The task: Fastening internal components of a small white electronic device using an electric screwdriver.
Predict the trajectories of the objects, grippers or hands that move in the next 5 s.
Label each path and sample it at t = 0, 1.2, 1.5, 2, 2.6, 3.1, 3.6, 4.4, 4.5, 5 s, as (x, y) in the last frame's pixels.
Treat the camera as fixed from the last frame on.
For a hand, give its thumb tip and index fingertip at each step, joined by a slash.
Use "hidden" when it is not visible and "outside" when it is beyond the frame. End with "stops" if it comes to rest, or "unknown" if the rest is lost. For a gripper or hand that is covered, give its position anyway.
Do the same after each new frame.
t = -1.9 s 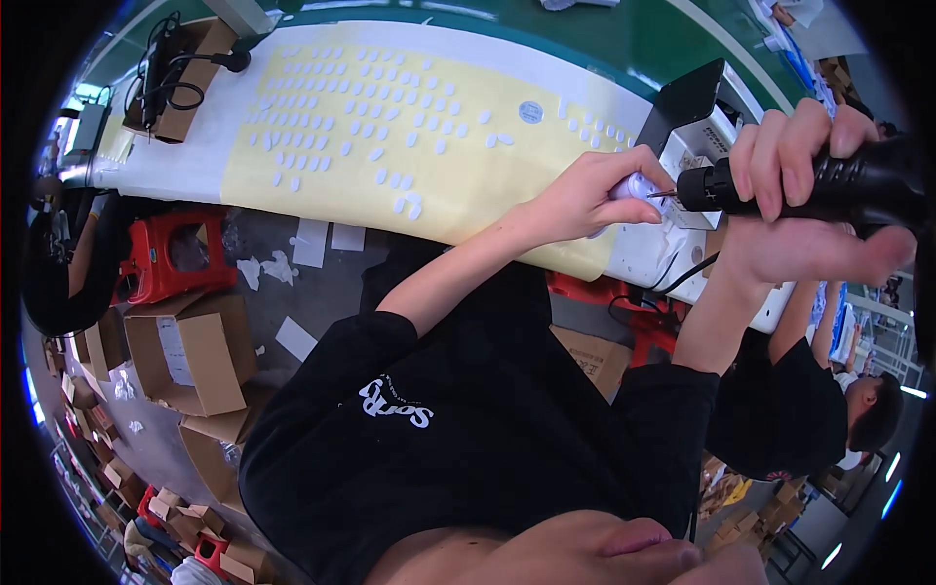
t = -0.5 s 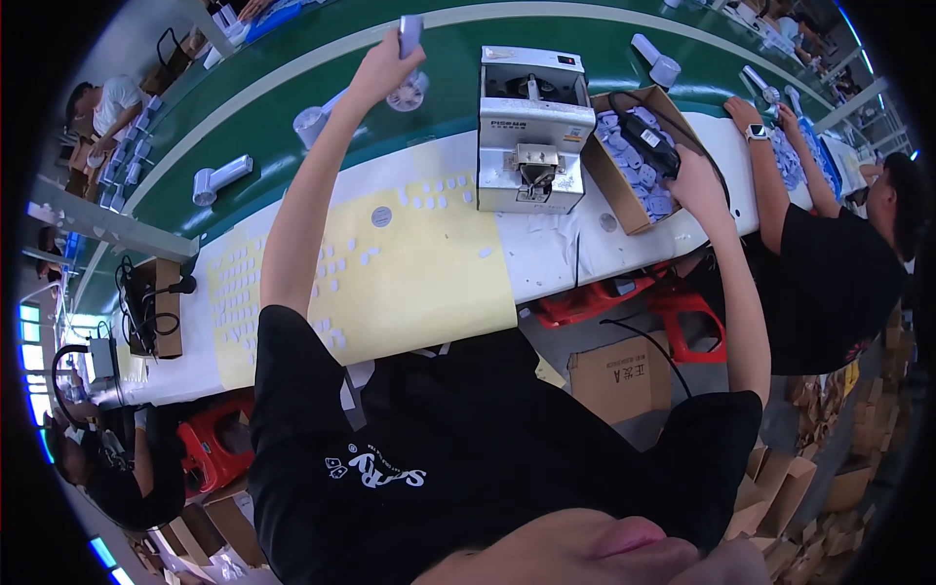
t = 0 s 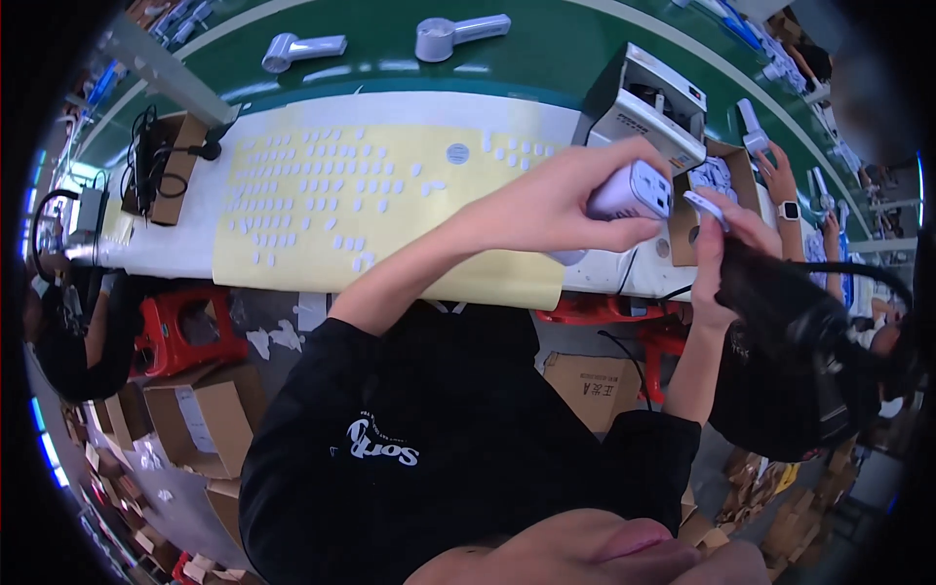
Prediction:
black electric screwdriver: (782, 304) (719, 135) (760, 188) (667, 97) (659, 113) (717, 134) (743, 171) (643, 143) (637, 143) (681, 162)
white handheld fan body: (622, 197) (541, 197) (547, 195) (530, 202) (523, 201) (522, 204) (511, 201) (496, 202) stops
small white end cap: (706, 206) (559, 192) (571, 189) (564, 191) (566, 196) (573, 200) (568, 198) (570, 199) (569, 198) (558, 199)
left hand: (649, 232)/(657, 178) (577, 218)/(573, 185) (582, 218)/(583, 186) (578, 220)/(579, 184) (584, 234)/(583, 186) (585, 238)/(586, 196) (583, 233)/(581, 192) (584, 238)/(579, 195) (584, 239)/(578, 195) (572, 224)/(566, 185)
right hand: (712, 211)/(728, 198) (764, 129)/(710, 111) (842, 235)/(759, 152) (890, 186)/(688, 7) (884, 194)/(684, 26) (775, 145)/(710, 106) (858, 219)/(761, 132) (873, 215)/(677, 62) (865, 206)/(671, 64) (893, 272)/(763, 119)

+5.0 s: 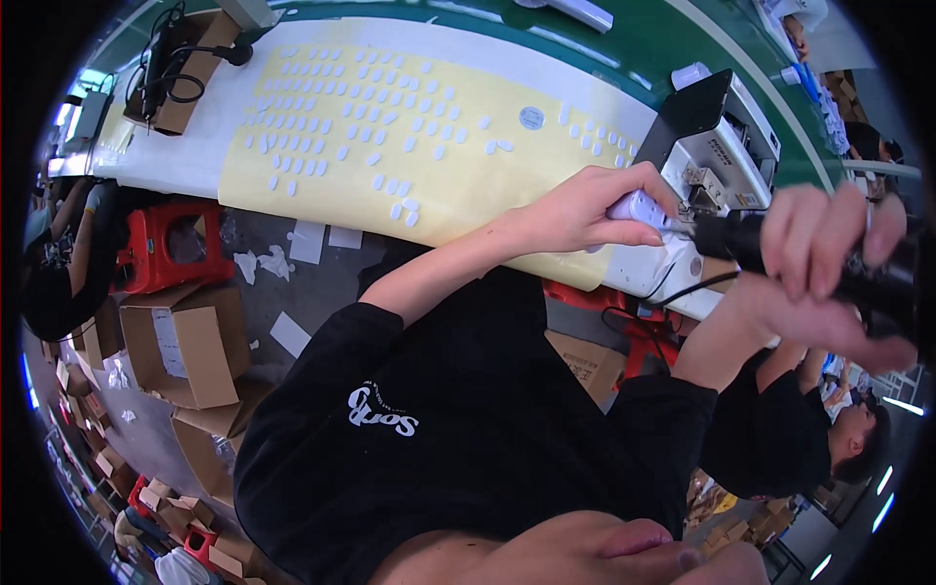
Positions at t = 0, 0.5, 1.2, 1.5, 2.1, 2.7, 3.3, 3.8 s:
black electric screwdriver: (804, 252) (826, 324) (749, 244) (766, 246) (729, 360) (706, 323) (798, 215) (818, 270)
white handheld fan body: (635, 212) outside outside outside hidden hidden hidden hidden
white handheld fan body: (570, 9) (570, 9) (627, 39) (715, 90) (661, 217) (643, 212) stops
small white end cap: hidden hidden hidden hidden (713, 245) (656, 210) (660, 219) (660, 211)
left hand: (657, 240)/(659, 200) outside (675, 48)/(671, 14) (752, 120)/(735, 83) (670, 269)/(681, 190) (664, 249)/(679, 196) (665, 254)/(671, 215) (667, 249)/(671, 210)
right hand: (902, 403)/(885, 274) (826, 306)/(814, 302) (739, 286)/(757, 277) (742, 277)/(762, 270) (715, 262)/(719, 285) (677, 264)/(694, 274) (847, 254)/(808, 186) (907, 387)/(890, 255)

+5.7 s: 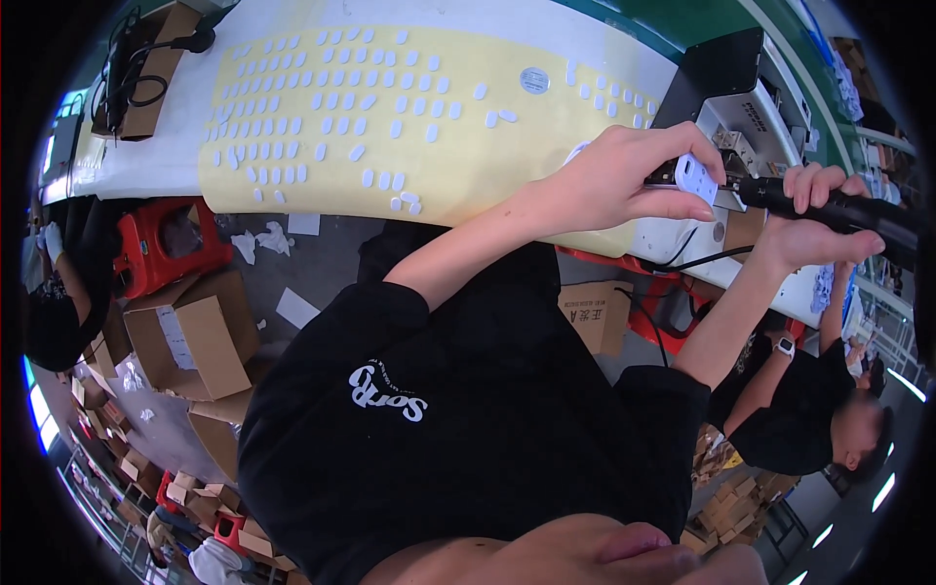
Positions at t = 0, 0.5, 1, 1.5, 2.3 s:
black electric screwdriver: (822, 205) (839, 225) (832, 214) (828, 214) (712, 180)
white handheld fan body: hidden (673, 172) (672, 177) (673, 176) outside

